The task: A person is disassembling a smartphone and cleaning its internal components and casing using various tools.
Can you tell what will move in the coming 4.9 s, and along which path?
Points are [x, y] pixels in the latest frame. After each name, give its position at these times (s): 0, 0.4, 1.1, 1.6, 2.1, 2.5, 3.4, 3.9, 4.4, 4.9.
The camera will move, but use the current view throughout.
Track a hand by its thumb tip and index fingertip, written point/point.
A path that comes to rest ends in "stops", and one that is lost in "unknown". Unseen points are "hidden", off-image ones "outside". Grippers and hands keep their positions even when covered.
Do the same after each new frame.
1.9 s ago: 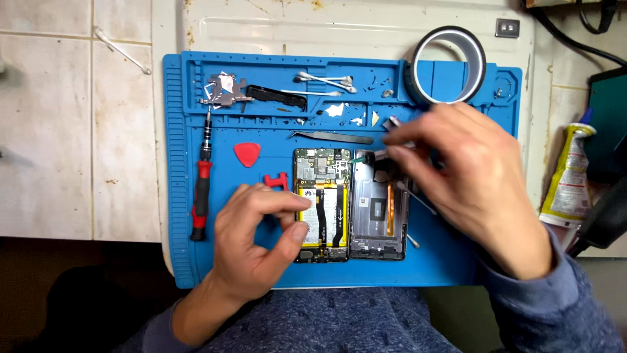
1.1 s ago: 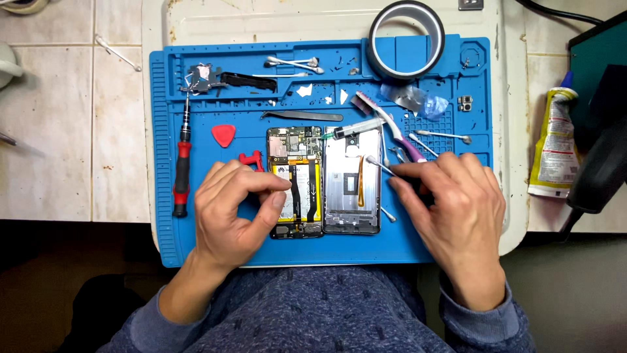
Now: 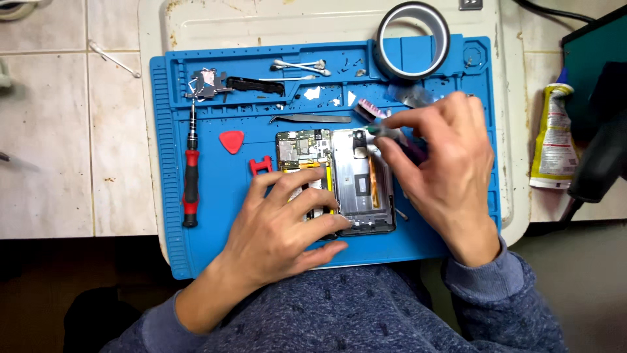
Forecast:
silver phone back cover: [362, 182] [362, 182] [361, 182] [369, 145] [361, 139] [333, 141] [283, 112] [298, 116] [307, 122] [316, 132]
syringe with green needle: [390, 134] [457, 128] [444, 166] [443, 165] [438, 159] [410, 157] [438, 145] [456, 144] [452, 154] [459, 144]
left hand: [346, 242]/[343, 222] [354, 229]/[341, 228] [360, 244]/[340, 241] [363, 232]/[345, 230] [246, 137]/[314, 91] [267, 83]/[384, 77] [193, 63]/[303, 29] [202, 64]/[323, 34] [220, 63]/[341, 49] [242, 62]/[365, 65]
right hand: [379, 133]/[395, 120] [440, 131]/[470, 123] [413, 166]/[419, 173] [407, 168]/[414, 180] [401, 161]/[412, 180] [375, 158]/[382, 174] [431, 153]/[450, 137] [467, 145]/[480, 143] [470, 151]/[487, 149] [470, 149]/[493, 141]

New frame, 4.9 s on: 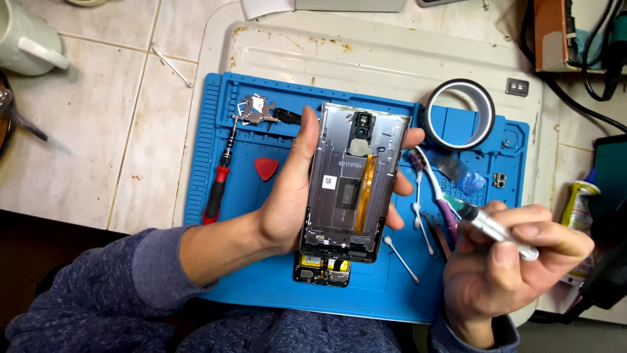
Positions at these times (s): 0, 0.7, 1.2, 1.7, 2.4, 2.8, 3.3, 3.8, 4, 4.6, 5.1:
silver phone back cover: [354, 182] [353, 181] [349, 176] [344, 178] [347, 178] [344, 168] [348, 173] [353, 183] [354, 183] [251, 179] [273, 173]
syringe with green needle: [492, 227] [487, 217] [423, 192] [400, 223] [389, 227] stops
pink and white toothbrush: [441, 200] [441, 200] [441, 200] [441, 200] [458, 213] [403, 267] [423, 254] [427, 267] [385, 268] [346, 252] [356, 240]
left hand: [306, 110]/[419, 135] [318, 113]/[403, 145] [304, 110]/[402, 127] [302, 110]/[399, 128] [303, 111]/[398, 127] [294, 109]/[387, 116] [302, 117]/[396, 131] [308, 124]/[407, 138] [309, 123]/[406, 143] [179, 134]/[302, 119] [212, 117]/[323, 122]
right hand: [507, 242]/[529, 237] [487, 231]/[520, 232] [414, 215]/[431, 218] [401, 253]/[409, 246] [465, 223]/[476, 223] [420, 279]/[427, 270] [441, 260]/[443, 253] [441, 270]/[443, 263] [399, 278]/[400, 263] [373, 259]/[370, 242] [377, 245]/[375, 234]

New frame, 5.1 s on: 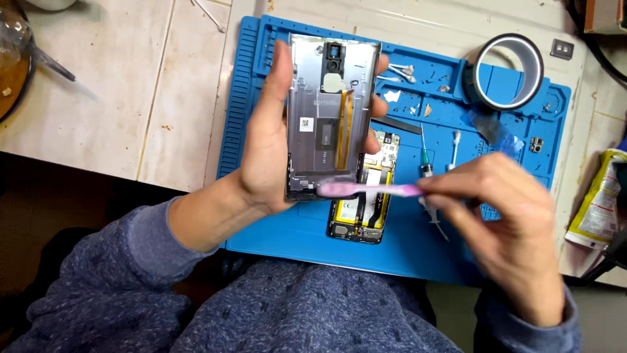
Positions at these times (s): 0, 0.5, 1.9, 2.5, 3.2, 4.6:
silver phone back cover: [330, 118] [348, 140] [355, 147] [354, 148] [365, 165] [371, 179]
pink and white toothbrush: [409, 190] [399, 194] [409, 229] [458, 209] [495, 161] [513, 147]
left hand: [276, 49]/[385, 64] [297, 74]/[391, 89] [309, 85]/[394, 111] [311, 88]/[393, 111] [328, 103]/[415, 150] [340, 109]/[426, 125]
right hand: [424, 199]/[423, 188] [413, 202]/[422, 195] [425, 245]/[420, 232] [468, 221]/[477, 207] [502, 172]/[528, 165] [524, 163]/[537, 158]

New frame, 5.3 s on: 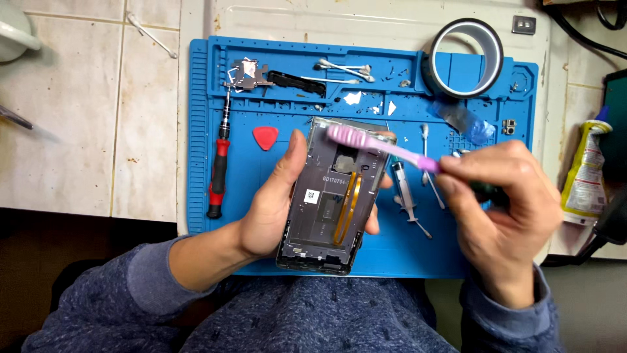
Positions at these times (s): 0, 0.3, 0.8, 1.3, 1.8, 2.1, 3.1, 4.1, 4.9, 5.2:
silver phone back cover: [334, 197] [338, 200] [335, 199] [340, 201] [340, 201] [336, 198] [331, 193] [337, 180] [326, 180] [326, 179]
pink and white toothbrush: [423, 162] [420, 158] [397, 181] [402, 179] [426, 158] [438, 159] [490, 166] [450, 171] stops
white cotton swab: [415, 221] [415, 221] [415, 221] [415, 221] [415, 221] [415, 221] [415, 221] [415, 221] [429, 230] [440, 229]
left hand: [295, 134]/[385, 162] [303, 139]/[391, 167] [290, 132]/[380, 207] [279, 139]/[388, 203] [289, 138]/[393, 191] [287, 133]/[391, 187] [283, 131]/[380, 129] [296, 140]/[378, 134] [278, 137]/[369, 131] [279, 137]/[369, 128]
right hand: [439, 171]/[452, 164] [435, 172]/[450, 165] [410, 195]/[422, 184] [416, 191]/[426, 180] [437, 174]/[452, 167] [449, 177]/[462, 172] [496, 178]/[519, 182] [464, 223]/[474, 231] [451, 253]/[450, 258] [458, 233]/[466, 253]

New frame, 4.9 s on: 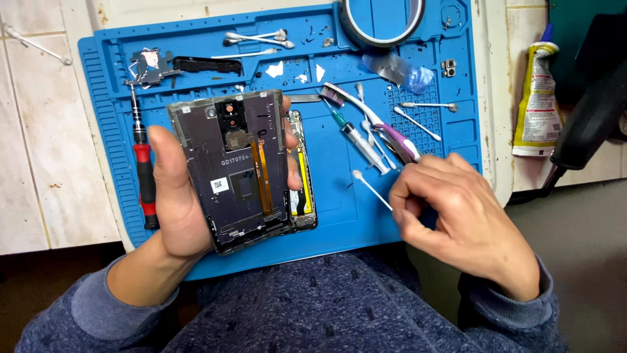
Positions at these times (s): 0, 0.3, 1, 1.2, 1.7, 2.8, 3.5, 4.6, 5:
silver phone back cover: [238, 170] [235, 168] [234, 166] [235, 171] [244, 178] [256, 179] [268, 193] [253, 209] [230, 205]
white cotton swab: [380, 196] [388, 193] [445, 137] [421, 143] [350, 148] [292, 127] [284, 126] [382, 100] [349, 202]
left hand: [152, 134]/[284, 105] [150, 134]/[283, 102] [148, 126]/[279, 96] [150, 126]/[281, 99] [163, 129]/[283, 96] [188, 126]/[292, 94] [214, 141]/[305, 115] [184, 139]/[298, 111] [148, 149]/[249, 102]
right hand: [407, 215]/[407, 220] [408, 194]/[421, 212] [453, 144]/[474, 139] [435, 150]/[450, 142] [373, 147]/[377, 145] [301, 134]/[307, 118] [298, 130]/[305, 118] [397, 100]/[408, 106] [360, 205]/[361, 207]

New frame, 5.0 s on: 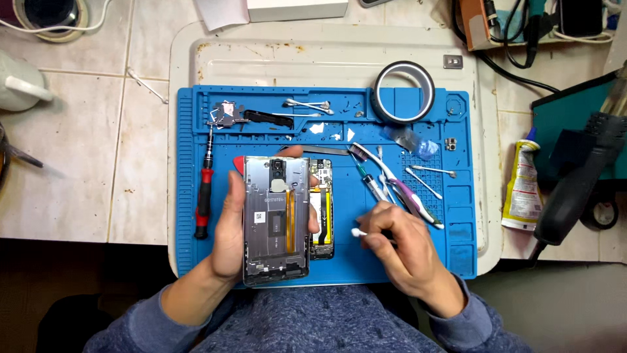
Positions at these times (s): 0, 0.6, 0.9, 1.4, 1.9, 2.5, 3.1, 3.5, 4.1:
silver phone back cover: [276, 221] [265, 211] [276, 209] [328, 232] [328, 233] [329, 231] [332, 234] [327, 230] [332, 234]
white cotton swab: [364, 233] [347, 232] [350, 233] [359, 193] [341, 192] [338, 191] [342, 193] [348, 189] [343, 194]
left hand: [233, 172]/[301, 148] [219, 168]/[287, 142] [223, 168]/[295, 136] [287, 187]/[355, 163] [294, 192]/[348, 168] [296, 196]/[347, 167] [299, 197]/[352, 172] [290, 191]/[350, 165] [311, 202]/[348, 171]
right hand: [373, 237]/[372, 240] [354, 232]/[357, 241] [357, 234]/[357, 238] [357, 194]/[363, 186] [344, 191]/[354, 192] [340, 185]/[358, 191] [348, 188]/[358, 197] [351, 190]/[360, 192] [345, 191]/[357, 197]

